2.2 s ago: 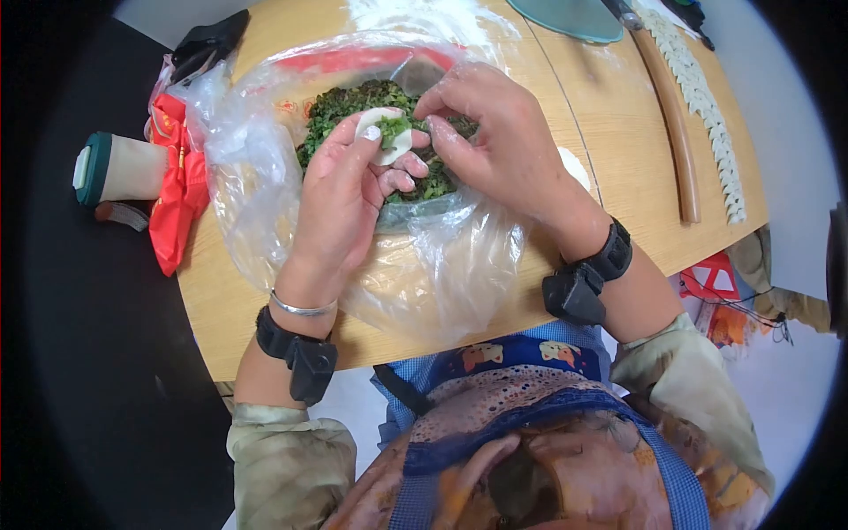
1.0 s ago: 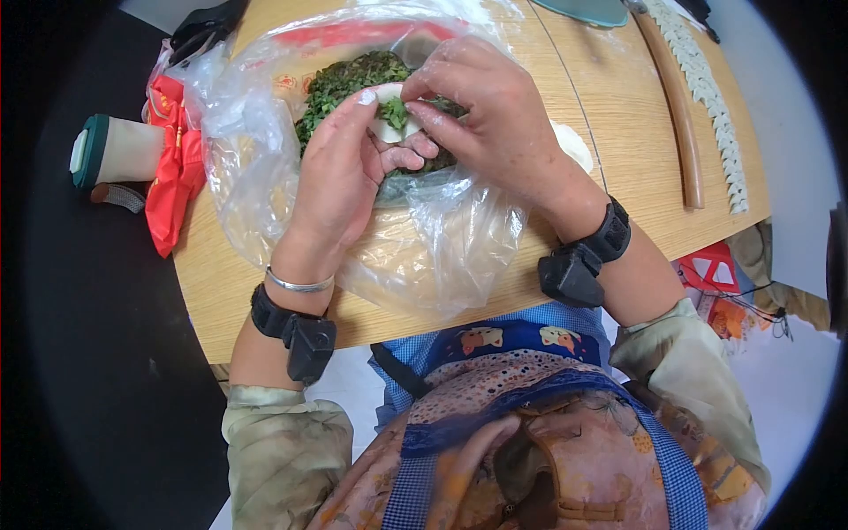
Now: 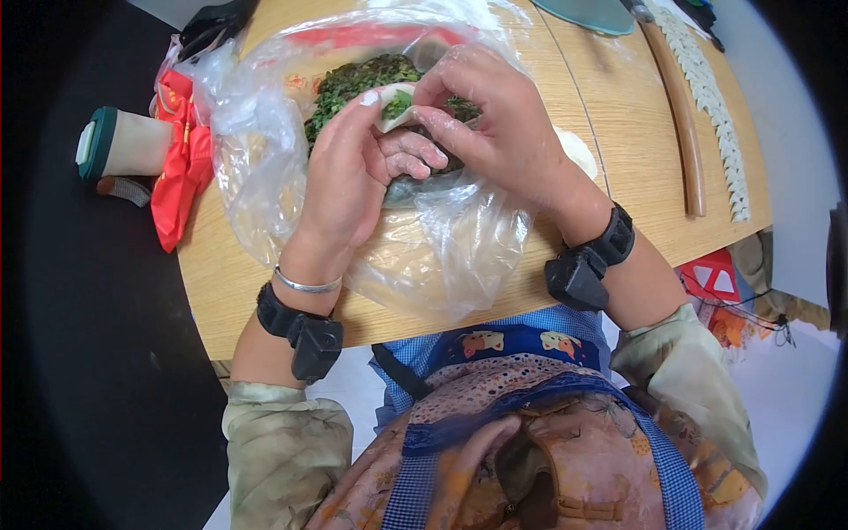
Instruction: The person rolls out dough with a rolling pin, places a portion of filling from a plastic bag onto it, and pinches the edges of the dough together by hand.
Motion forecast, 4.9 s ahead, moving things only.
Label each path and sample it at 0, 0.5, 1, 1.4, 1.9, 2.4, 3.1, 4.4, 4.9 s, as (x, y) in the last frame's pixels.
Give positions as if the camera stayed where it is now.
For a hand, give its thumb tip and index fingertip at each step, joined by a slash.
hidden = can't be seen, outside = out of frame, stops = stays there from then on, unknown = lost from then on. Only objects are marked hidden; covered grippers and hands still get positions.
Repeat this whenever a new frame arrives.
white dumpling wrapper with green filling: (395, 106) (397, 112) (405, 117) (399, 116) (392, 101) (393, 104) (390, 109) (392, 124) (392, 126)
left hand: (379, 97)/(419, 95) (395, 103)/(423, 99) (424, 118)/(437, 102) (416, 110)/(426, 92) (383, 98)/(398, 86) (384, 101)/(399, 90) (388, 103)/(399, 91) (400, 128)/(404, 109) (397, 132)/(392, 110)
right hand: (429, 116)/(432, 101) (425, 122)/(431, 107) (430, 113)/(439, 100) (431, 115)/(431, 101) (432, 130)/(445, 99) (426, 123)/(439, 111) (420, 128)/(437, 118) (423, 137)/(418, 125) (422, 145)/(424, 131)

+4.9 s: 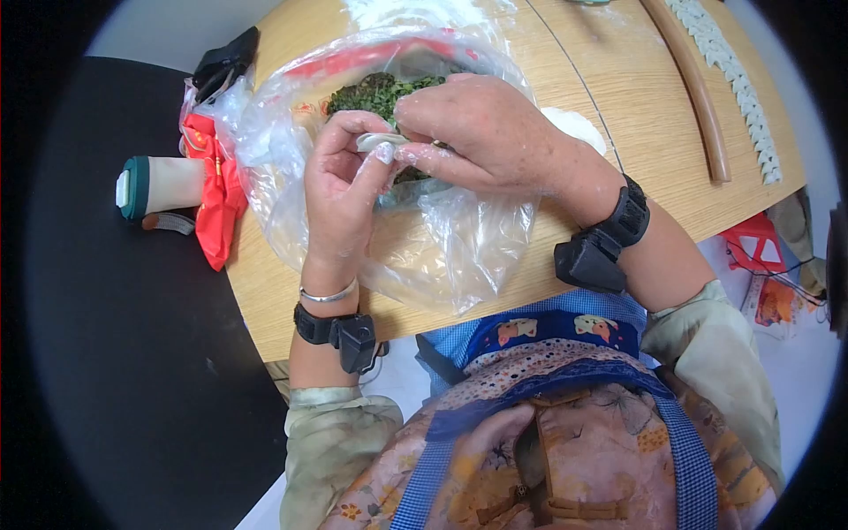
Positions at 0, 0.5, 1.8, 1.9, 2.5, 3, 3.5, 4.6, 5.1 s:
white dumpling wrapper with green filling: (380, 142) (380, 138) (401, 147) (400, 143) (408, 152) (414, 159) (419, 160) (413, 155) (402, 145)
left hand: (388, 146)/(380, 126) (389, 146)/(384, 125) (400, 148)/(400, 129) (399, 146)/(399, 125) (407, 153)/(405, 133) (411, 159)/(413, 138) (409, 160)/(411, 140) (402, 145)/(406, 131) (395, 144)/(399, 127)
right hand: (406, 155)/(410, 141) (405, 153)/(392, 132) (407, 146)/(407, 133) (403, 146)/(406, 132) (402, 144)/(415, 130) (404, 128)/(417, 126) stops

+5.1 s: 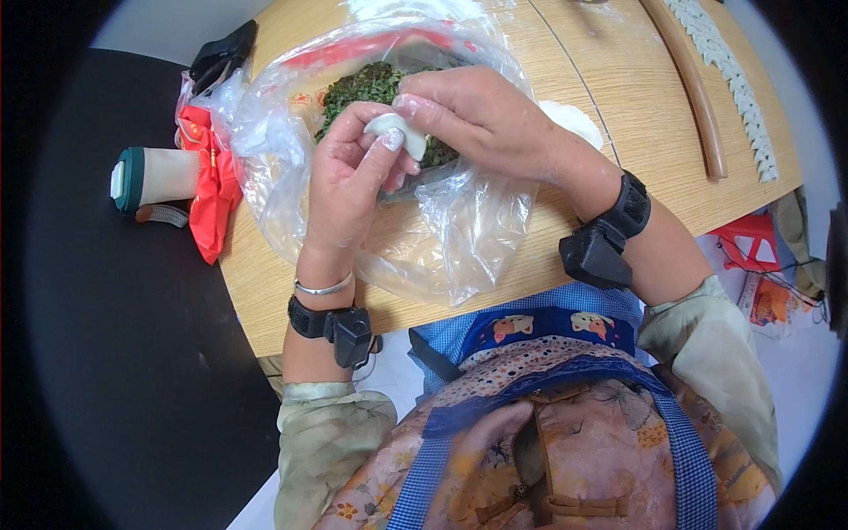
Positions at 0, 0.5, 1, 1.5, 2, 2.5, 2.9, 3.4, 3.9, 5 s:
white dumpling wrapper with green filling: (399, 134) (389, 129) (385, 123) (383, 112) (389, 117) (402, 108) (399, 87) (739, 82) (721, 70) (722, 69)
left hand: (392, 133)/(396, 116) (383, 123)/(393, 117) (375, 120)/(388, 113) (387, 127)/(370, 97) (387, 129)/(373, 97) (388, 131)/(374, 103) (379, 133)/(376, 123) (395, 145)/(395, 134) (397, 143)/(399, 132) (400, 141)/(402, 132)
right hand: (400, 117)/(413, 117) (401, 123)/(412, 123) (403, 117)/(412, 116) (407, 107)/(419, 112) (403, 127)/(397, 104) (409, 123)/(398, 95) (422, 93)/(415, 58) (737, 82)/(739, 76) (727, 74)/(723, 69) (733, 72)/(728, 68)

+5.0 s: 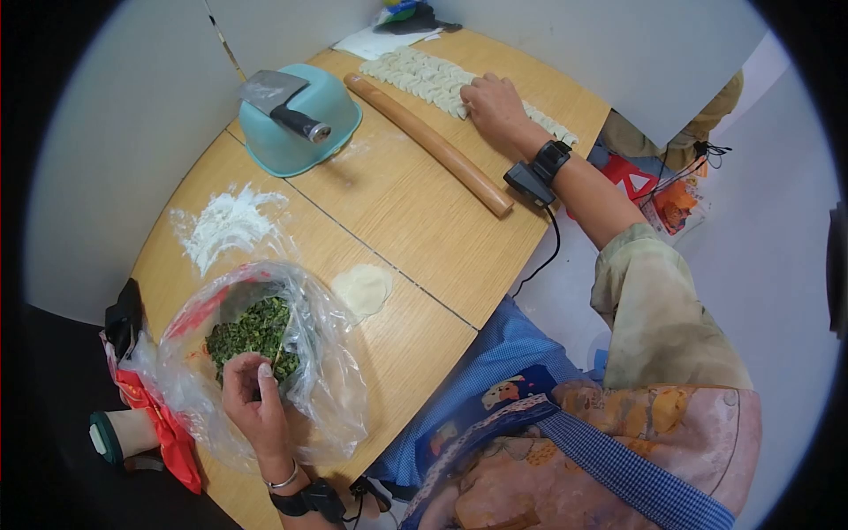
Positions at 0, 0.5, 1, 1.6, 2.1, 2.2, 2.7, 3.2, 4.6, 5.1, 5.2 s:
round white dumpling wrapper: (359, 290) (359, 290) (359, 290) (359, 290) (359, 290) (359, 290) (355, 295) (320, 311) (218, 356) (236, 349) (240, 350)
left hand: (261, 366)/(259, 360) (259, 366)/(258, 360) (269, 372)/(265, 367) (268, 374)/(266, 368) (267, 369)/(265, 365) (268, 370)/(265, 367) (268, 372)/(268, 369) (271, 372)/(266, 367) (211, 370)/(213, 348) (228, 368)/(229, 342) (234, 368)/(234, 342)
right hand: (473, 103)/(468, 102) (469, 107)/(466, 97) (344, 291)/(332, 275) (381, 251)/(369, 240) (359, 293)/(355, 281) (361, 293)/(360, 285) (363, 294)/(351, 287) (316, 313)/(315, 300) (250, 340)/(248, 334) (241, 321)/(238, 316) (242, 323)/(237, 317)

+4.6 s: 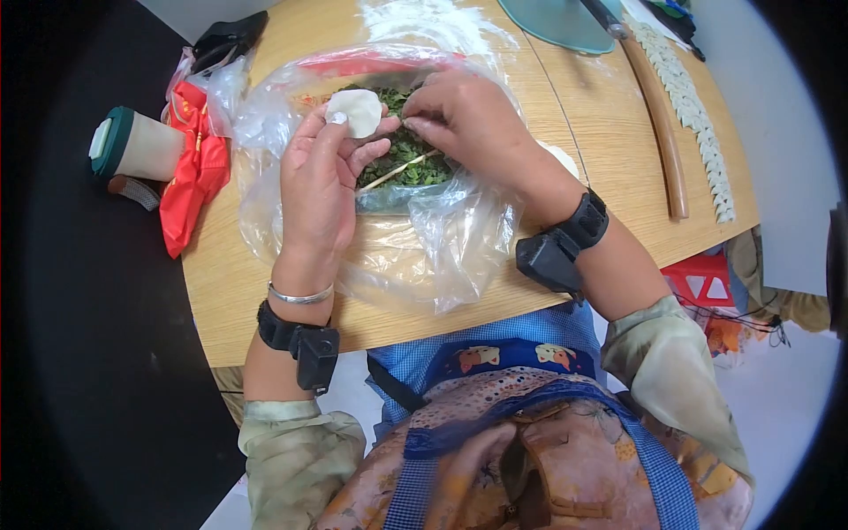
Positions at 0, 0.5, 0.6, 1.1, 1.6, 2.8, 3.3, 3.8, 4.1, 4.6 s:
round white dumpling wrapper: (354, 113) (381, 121) (386, 124) (387, 123) (400, 137) (360, 120) (364, 122) (400, 139) (393, 135) (388, 134)
left hand: (341, 116)/(362, 97) (365, 129)/(385, 106) (372, 135)/(392, 111) (375, 134)/(395, 109) (390, 132)/(414, 116) (352, 111)/(370, 102) (356, 114)/(374, 105) (384, 130)/(410, 121) (373, 126)/(400, 116) (379, 127)/(397, 114)
right hand: (411, 123)/(412, 115) (428, 96)/(422, 90) (427, 99)/(421, 91) (431, 102)/(422, 91) (407, 141)/(411, 110) (423, 142)/(415, 131) (424, 132)/(424, 123) (410, 129)/(408, 118) (419, 126)/(412, 115) (419, 124)/(404, 112)

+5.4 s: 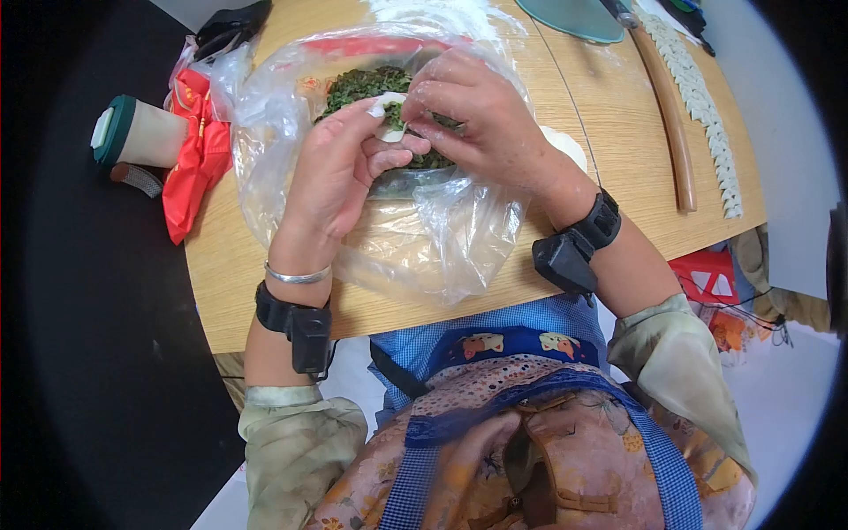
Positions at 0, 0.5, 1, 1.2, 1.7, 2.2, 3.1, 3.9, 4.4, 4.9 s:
round white dumpling wrapper: (391, 117) (396, 124) (401, 131) (397, 125) (392, 115) (392, 114) (396, 124) (404, 119) stops
left hand: (374, 106)/(403, 100) (393, 118)/(415, 112) (417, 137)/(426, 117) (411, 124)/(423, 107) (396, 113)/(404, 100) (393, 107)/(404, 96) (415, 127)/(408, 108) (411, 123)/(410, 109) (395, 115)/(398, 111) (391, 108)/(387, 98)
right hand: (415, 127)/(418, 114) (413, 133)/(413, 118) (415, 121)/(417, 105) (419, 115)/(423, 90) (418, 131)/(436, 115) (419, 122)/(429, 112) (420, 118)/(430, 113) (423, 116)/(432, 104) (421, 111)/(418, 92) (410, 124)/(402, 117)

